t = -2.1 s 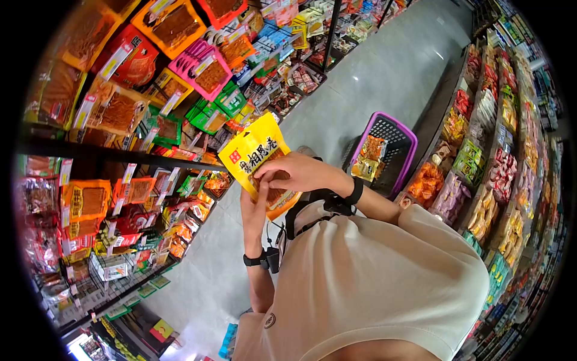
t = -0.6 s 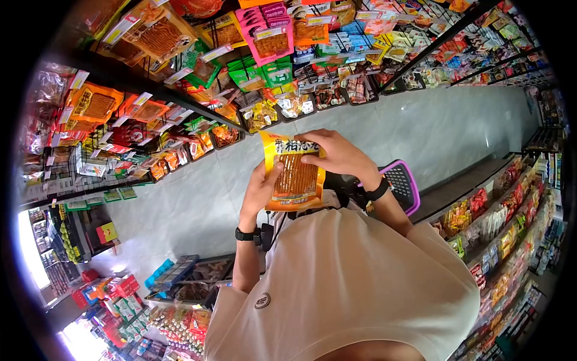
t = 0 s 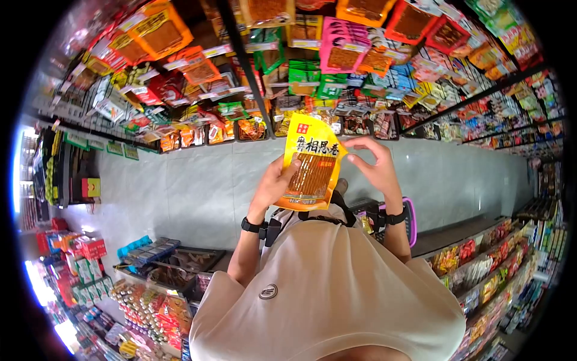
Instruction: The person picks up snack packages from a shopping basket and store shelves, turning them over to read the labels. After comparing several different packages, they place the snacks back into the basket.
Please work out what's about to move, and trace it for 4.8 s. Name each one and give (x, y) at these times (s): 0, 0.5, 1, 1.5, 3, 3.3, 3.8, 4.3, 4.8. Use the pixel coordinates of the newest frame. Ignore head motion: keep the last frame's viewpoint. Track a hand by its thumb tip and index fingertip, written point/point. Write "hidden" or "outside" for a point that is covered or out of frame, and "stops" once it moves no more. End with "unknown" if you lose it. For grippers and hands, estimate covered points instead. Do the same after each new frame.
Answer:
yellow packet of spicy snack sticks: (311, 163) (255, 183) (235, 156) (197, 127) (132, 188) (134, 194) (201, 175) (255, 194) (278, 184)
left hand: (298, 160)/(300, 157) (241, 179)/(246, 176) (218, 156)/(224, 153) (183, 133)/(189, 132) (129, 191)/(135, 188) (125, 191)/(134, 189) (186, 188)/(190, 181) (237, 200)/(236, 191) (259, 199)/(252, 180)
right hand: (349, 155)/(349, 135) (289, 155)/(284, 144) (263, 130)/(262, 124) (209, 101)/(212, 98) (131, 177)/(135, 169) (135, 187)/(139, 177) (215, 180)/(224, 176) (270, 194)/(275, 188) (295, 194)/(298, 187)

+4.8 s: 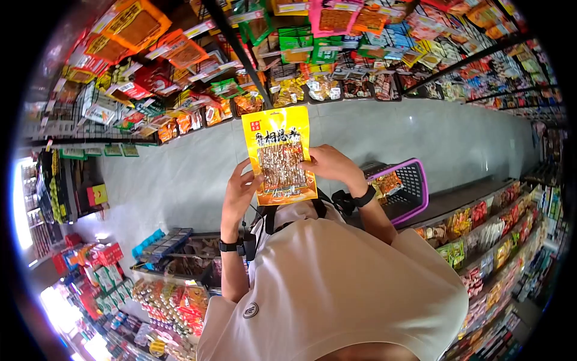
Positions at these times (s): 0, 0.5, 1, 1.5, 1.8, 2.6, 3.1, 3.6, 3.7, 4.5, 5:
yellow packet of spicy snack sticks: (280, 156) (284, 139) (294, 111) (316, 79) (307, 63) (269, 64) (291, 77) (283, 85) (284, 91) (368, 134) (408, 136)
left hand: (262, 175)/(252, 156) (281, 163)/(265, 139) (268, 120)/(272, 114) (280, 102)/(284, 104) (276, 95)/(279, 99) (232, 110)/(237, 106) (248, 105)/(253, 105) (246, 121)/(249, 122) (249, 127)/(251, 129) (337, 165)/(336, 162) (380, 158)/(381, 151)
right hand: (300, 165)/(302, 156) (302, 151)/(302, 140) (312, 129)/(314, 116) (326, 107)/(329, 97) (324, 107)/(325, 96) (287, 102)/(288, 94) (293, 115)/(297, 108) (301, 124)/(303, 116) (304, 128)/(305, 119) (381, 167)/(381, 158) (413, 168)/(412, 160)

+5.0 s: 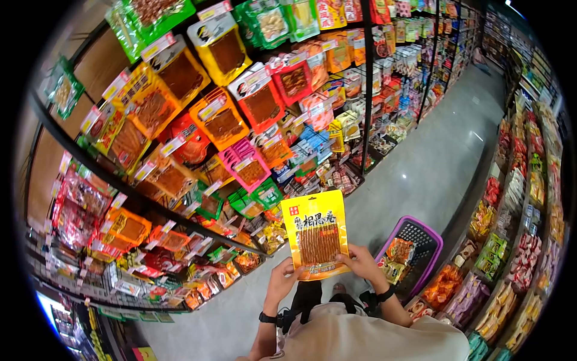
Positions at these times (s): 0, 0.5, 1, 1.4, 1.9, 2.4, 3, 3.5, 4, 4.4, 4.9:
yellow packet of spicy snack sticks: (317, 236) (320, 196) (302, 171) (297, 169) (324, 157) (352, 158) (334, 169) (285, 209) (272, 234) (265, 240) (287, 230)
left hand: (303, 266)/(302, 260) (297, 228)/(295, 222) (284, 193)/(286, 189) (284, 186)/(285, 185) (317, 166)/(314, 171) (348, 167)/(343, 171) (334, 181)/(325, 180) (282, 227)/(279, 222) (276, 245)/(269, 235) (260, 248)/(265, 247) (255, 265)/(255, 258)
right hand: (338, 255)/(337, 248) (338, 220)/(340, 214) (312, 190)/(316, 187) (309, 185)/(312, 177) (343, 168)/(343, 162) (369, 166)/(367, 163) (350, 180)/(351, 175) (305, 221)/(302, 216) (280, 239)/(275, 233) (283, 234)/(279, 220) (299, 228)/(298, 220)

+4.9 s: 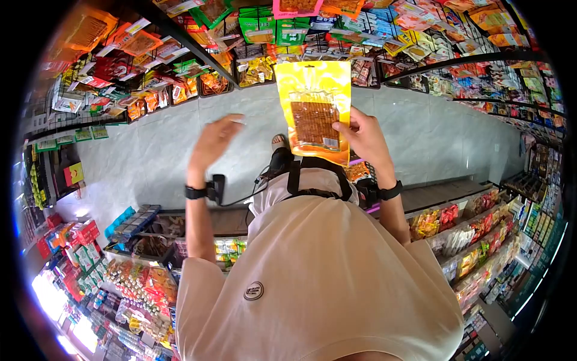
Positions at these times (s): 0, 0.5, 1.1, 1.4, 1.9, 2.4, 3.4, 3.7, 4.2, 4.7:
yellow packet of spicy snack sticks: (316, 112) (348, 110) (346, 108) (343, 104) (341, 98) (336, 97) (326, 91) (317, 87) (310, 101) (303, 116)
left hand: (239, 126)/(242, 115) (263, 229)/(262, 222) (265, 235)/(264, 235) (263, 233)/(261, 233) (260, 230)/(259, 231) (259, 230)/(259, 231) (302, 115)/(300, 99) (319, 115)/(312, 96) (290, 115)/(291, 103) (283, 129)/(284, 115)
right hand: (334, 123)/(337, 110) (364, 121)/(365, 111) (361, 119)/(363, 110) (359, 115)/(361, 106) (358, 112)/(359, 101) (354, 109)/(355, 99) (353, 107)/(351, 93) (330, 140)/(319, 112) (340, 109)/(346, 84) (331, 123)/(339, 107)

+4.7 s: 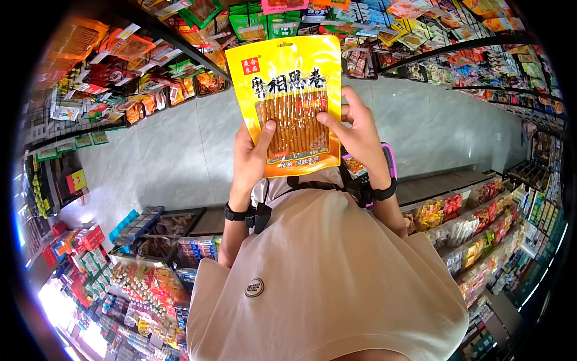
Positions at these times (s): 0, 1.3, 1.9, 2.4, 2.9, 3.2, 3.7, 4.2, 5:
yellow packet of spicy snack sticks: (290, 106) (307, 125) (350, 84) (359, 72) (382, 67) (380, 67) (294, 72) (181, 112) (193, 78)
left hand: (271, 121)/(272, 107) (291, 115)/(293, 118) (338, 68)/(334, 74) (339, 59)/(337, 63) (363, 53)/(358, 60) (363, 51)/(359, 62) (268, 62)/(272, 72) (166, 113)/(175, 114) (171, 118)/(181, 119)
right hand: (320, 112)/(327, 96) (331, 111)/(329, 98) (373, 77)/(366, 63) (379, 62)/(368, 49) (398, 61)/(390, 51) (396, 63)/(390, 55) (313, 60)/(313, 52) (194, 95)/(198, 86) (213, 84)/(217, 65)

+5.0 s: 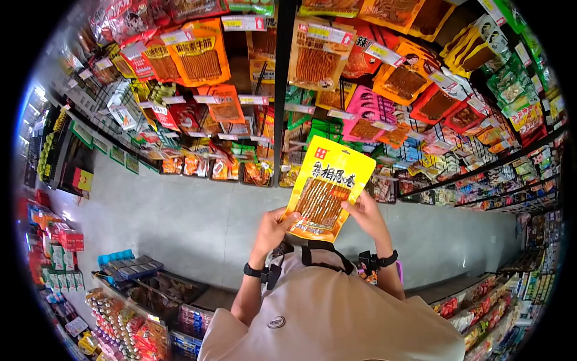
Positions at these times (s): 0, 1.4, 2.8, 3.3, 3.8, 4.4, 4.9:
yellow packet of spicy snack sticks: (327, 190) (339, 151) (253, 54) (252, 53) (263, 50) (275, 46) hidden
left hand: (297, 212)/(301, 215) (333, 183)/(333, 183) (241, 36)/(243, 34) (245, 36)/(245, 34) (250, 41)/(243, 34) (283, 155)/(288, 152) (384, 203)/(383, 204)
right hand: (344, 201)/(346, 187) (374, 174)/(372, 167) (286, 130)/(283, 124) (291, 125)/(287, 118) (335, 160)/(335, 154) (352, 260)/(351, 258) (364, 291)/(360, 287)

